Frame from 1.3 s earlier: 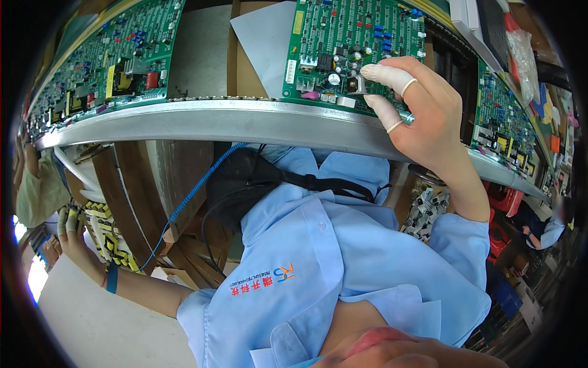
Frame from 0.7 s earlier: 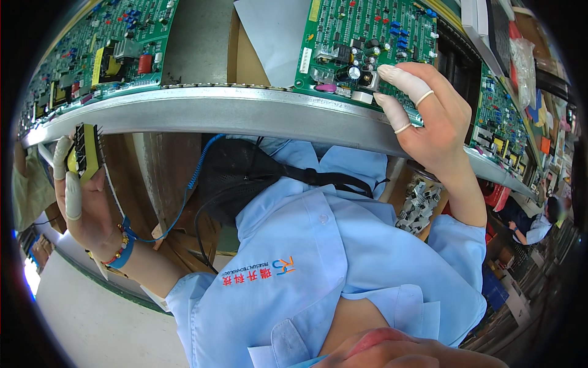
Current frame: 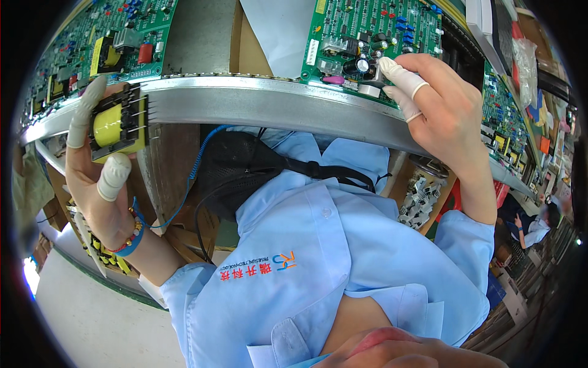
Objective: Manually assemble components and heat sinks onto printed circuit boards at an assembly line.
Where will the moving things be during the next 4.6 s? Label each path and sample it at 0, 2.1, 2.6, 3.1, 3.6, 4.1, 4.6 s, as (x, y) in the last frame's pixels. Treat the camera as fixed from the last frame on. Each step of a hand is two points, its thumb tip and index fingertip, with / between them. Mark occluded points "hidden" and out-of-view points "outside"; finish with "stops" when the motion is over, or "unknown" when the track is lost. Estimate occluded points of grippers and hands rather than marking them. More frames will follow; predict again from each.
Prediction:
green circuit board: (372, 44) (372, 44) (372, 44) (372, 44) (372, 44) (469, 91) (476, 93)
yellow transformer: (119, 122) (370, 55) (369, 62) (405, 78) (498, 135) stops
left hand: (126, 162)/(99, 87) (360, 87)/(411, 34) (361, 83)/(407, 33) (422, 98)/(455, 65) (481, 238)/(499, 198) (484, 344)/(506, 310) (477, 359)/(499, 319)

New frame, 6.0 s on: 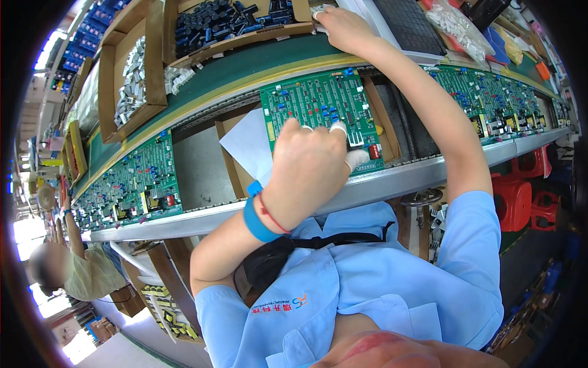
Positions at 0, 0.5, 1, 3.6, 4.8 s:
green circuit board: (317, 112) (329, 124) stops
left hand: (352, 152)/(332, 132) (316, 49)/(318, 46) (309, 41)/(314, 29) (131, 107)/(127, 105) (146, 90)/(147, 89)
right hand: (327, 26)/(324, 21) (336, 29)/(337, 21) (342, 26)/(337, 23) unknown

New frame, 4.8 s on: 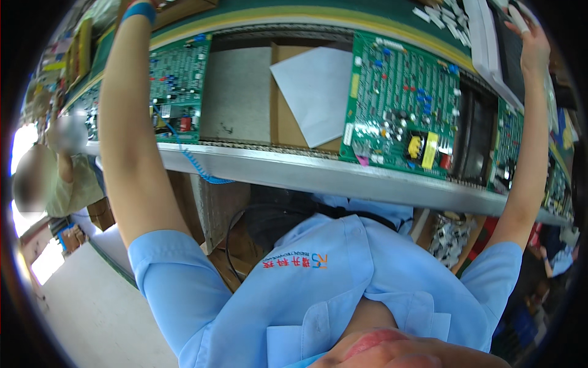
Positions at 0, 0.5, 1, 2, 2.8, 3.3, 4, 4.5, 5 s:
green circuit board: (176, 87) (176, 87) (176, 87) (251, 89) (295, 96) stops
black cube relay: hidden (385, 123) (374, 129) stops
black cube relay: hidden hidden hidden (381, 73) (236, 104) (248, 107) (244, 112) stops
small aluminum heat sink: hidden hidden hidden (221, 106) (191, 92) (190, 104) (227, 115) stops

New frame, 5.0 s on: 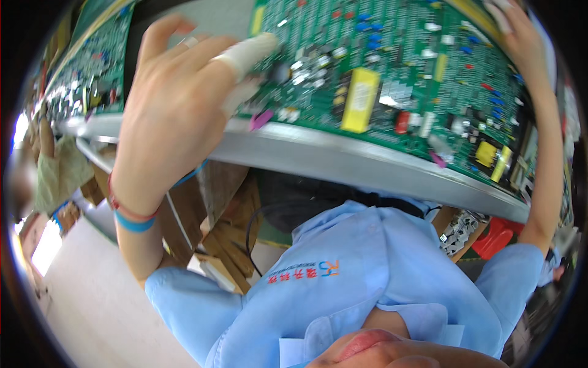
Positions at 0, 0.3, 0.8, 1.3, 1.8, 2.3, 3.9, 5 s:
white plastic connector: hidden hidden hidden outside (215, 49) (229, 93) (245, 87) hidden
left hand: (225, 82)/(255, 51) outside outside outside (194, 72)/(196, 32) (226, 88)/(217, 84) (197, 19)/(194, 17) outside
right hand: outside (478, 1)/outside (483, 8)/(488, 8) outside outside outside unknown

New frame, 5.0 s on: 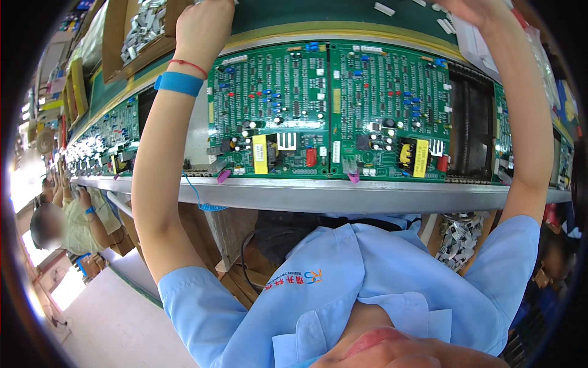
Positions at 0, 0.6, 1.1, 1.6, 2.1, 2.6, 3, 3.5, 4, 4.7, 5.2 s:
black cylindrical capacitor: hidden (441, 138) (378, 164) (368, 158) hidden hidden hidden (371, 157) stops
black cylindrical capacitor: hidden (479, 147) hidden hidden hidden hidden hidden (464, 124) (411, 95) (390, 113) (417, 97)
small aluminum heat sink: hidden hidden hidden hidden hidden hidden hidden hidden hidden (221, 119) (318, 129)
right hand: outside (443, 114)/(428, 116) (395, 175)/(386, 151) (393, 164)/(385, 152) (432, 136)/(428, 103) unknown

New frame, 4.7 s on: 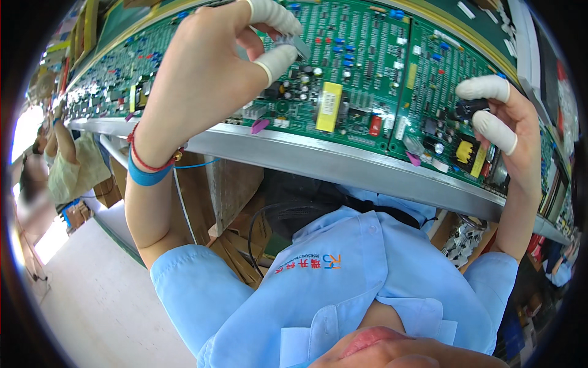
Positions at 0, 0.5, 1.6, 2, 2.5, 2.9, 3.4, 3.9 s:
black cylindrical capacitor: (471, 109) (494, 103) (515, 128) (510, 130) (459, 99) (280, 105) (286, 100) (285, 100)
small aluminum heat sink: (292, 46) (423, 97) (435, 122) (431, 130) hidden hidden hidden hidden
left hand: (275, 56)/(285, 32) (405, 100)/(410, 81) (407, 96)/(423, 83) outside outside (187, 64)/(176, 53) (187, 94)/(179, 81) (198, 93)/(190, 78)
right hand: (474, 118)/(458, 88) (504, 117)/(489, 86) (509, 125)/(498, 91) (509, 144)/(510, 110) (472, 120)/(457, 82) (291, 109)/(277, 96) (297, 103)/(288, 88) (295, 103)/(286, 88)

